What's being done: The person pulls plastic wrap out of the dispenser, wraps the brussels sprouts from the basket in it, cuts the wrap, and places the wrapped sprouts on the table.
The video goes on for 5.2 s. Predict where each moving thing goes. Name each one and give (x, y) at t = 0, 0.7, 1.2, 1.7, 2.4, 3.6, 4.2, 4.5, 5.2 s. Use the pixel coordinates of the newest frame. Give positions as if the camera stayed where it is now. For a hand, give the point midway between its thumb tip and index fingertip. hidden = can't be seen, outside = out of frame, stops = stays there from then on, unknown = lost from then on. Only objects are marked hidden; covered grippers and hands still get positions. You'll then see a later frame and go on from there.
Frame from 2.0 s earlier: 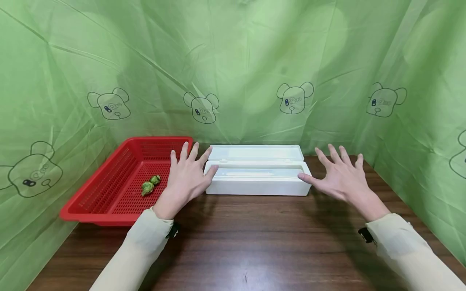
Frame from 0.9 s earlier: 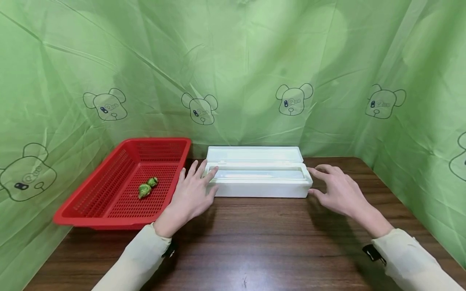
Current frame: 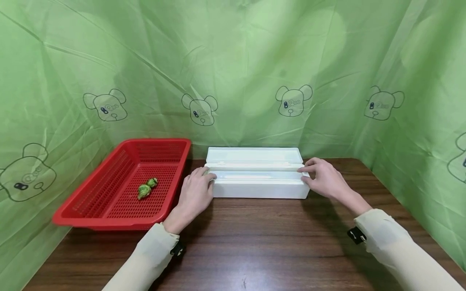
clear plastic wrap: (255, 175) (256, 174) (256, 173) (256, 173) (256, 170) (257, 165) (258, 164) stops
left hand: (212, 181) (213, 175) (213, 174) (213, 170) (213, 164) (211, 155) (210, 151) (210, 150) (210, 146)
right hand: (301, 175) (299, 175) (299, 173) (299, 170) (298, 163) (303, 155) (305, 153) (306, 151) (309, 148)

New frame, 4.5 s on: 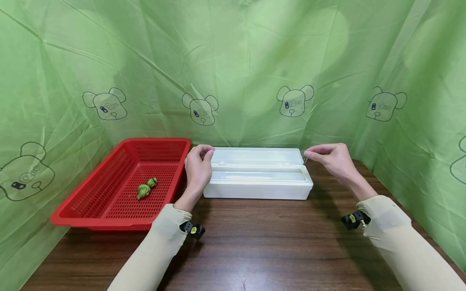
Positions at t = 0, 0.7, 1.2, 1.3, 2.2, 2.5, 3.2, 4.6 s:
left hand: (210, 150) (210, 146) (209, 143) (208, 142) (207, 137) (206, 136) (205, 132) (201, 137)
right hand: (307, 152) (310, 149) (312, 145) (312, 144) (316, 139) (319, 138) (323, 136) (339, 144)

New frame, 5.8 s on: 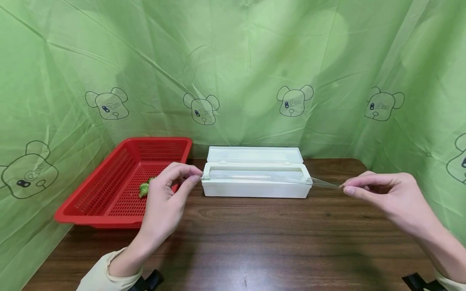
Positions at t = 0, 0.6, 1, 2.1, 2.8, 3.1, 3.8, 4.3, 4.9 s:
clear plastic wrap: (265, 180) (264, 198) (263, 209) (260, 218) (260, 220) (259, 222) stops
left hand: (198, 176) (199, 207) (202, 230) (205, 254) (205, 257) (206, 260) (209, 261) (207, 235) (206, 236)
right hand: (348, 189) (346, 217) (340, 234) (325, 253) (319, 255) (315, 252) (311, 250) (308, 241) (309, 236)

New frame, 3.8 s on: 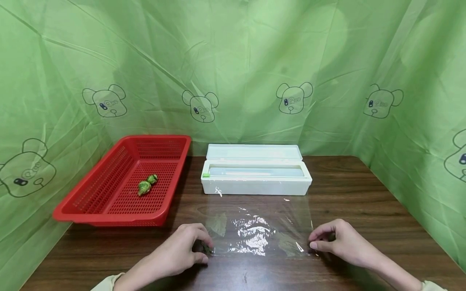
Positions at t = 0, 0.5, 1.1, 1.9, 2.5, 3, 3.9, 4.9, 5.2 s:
left hand: (209, 259) (207, 232) (205, 233) (206, 232) (205, 231) (215, 241) (155, 145) (146, 169) (142, 178)
right hand: (310, 247) (308, 238) (308, 233) (307, 230) (307, 230) (306, 230) (307, 228) stops

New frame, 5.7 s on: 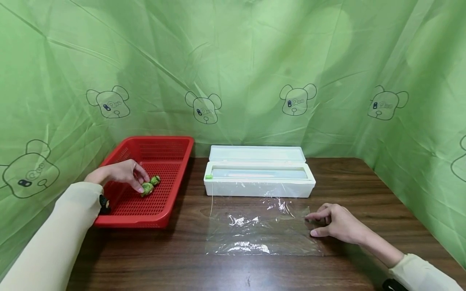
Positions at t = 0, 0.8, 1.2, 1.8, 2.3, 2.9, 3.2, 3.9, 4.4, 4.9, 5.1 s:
larger light green brussels sprout: (147, 188) (145, 185) (143, 185) (143, 185) (145, 181) (149, 174) (152, 172) (167, 169) (181, 173) (200, 181) (209, 189)
left hand: (142, 187) (142, 187) (141, 187) (141, 186) (142, 181) (146, 175) (150, 172) (165, 170) (179, 174) (198, 184) (208, 192)

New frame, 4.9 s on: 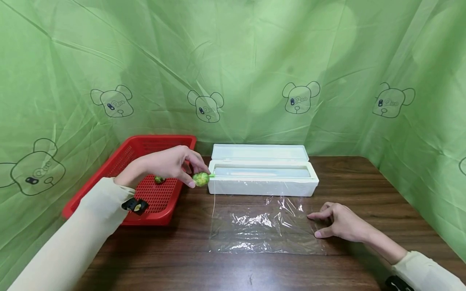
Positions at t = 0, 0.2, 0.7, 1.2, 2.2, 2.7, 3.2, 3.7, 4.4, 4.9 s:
larger light green brussels sprout: (202, 179) (210, 187) (229, 207) (251, 224) (263, 233) stops
left hand: (200, 182) (209, 190) (228, 211) (251, 228) (264, 237) (264, 238) (246, 230) (214, 260) (209, 256) (212, 255)
right hand: (311, 229) (311, 229) (311, 229) (311, 228) (310, 228) (311, 225) (316, 233) (319, 233) (316, 254) (318, 248)

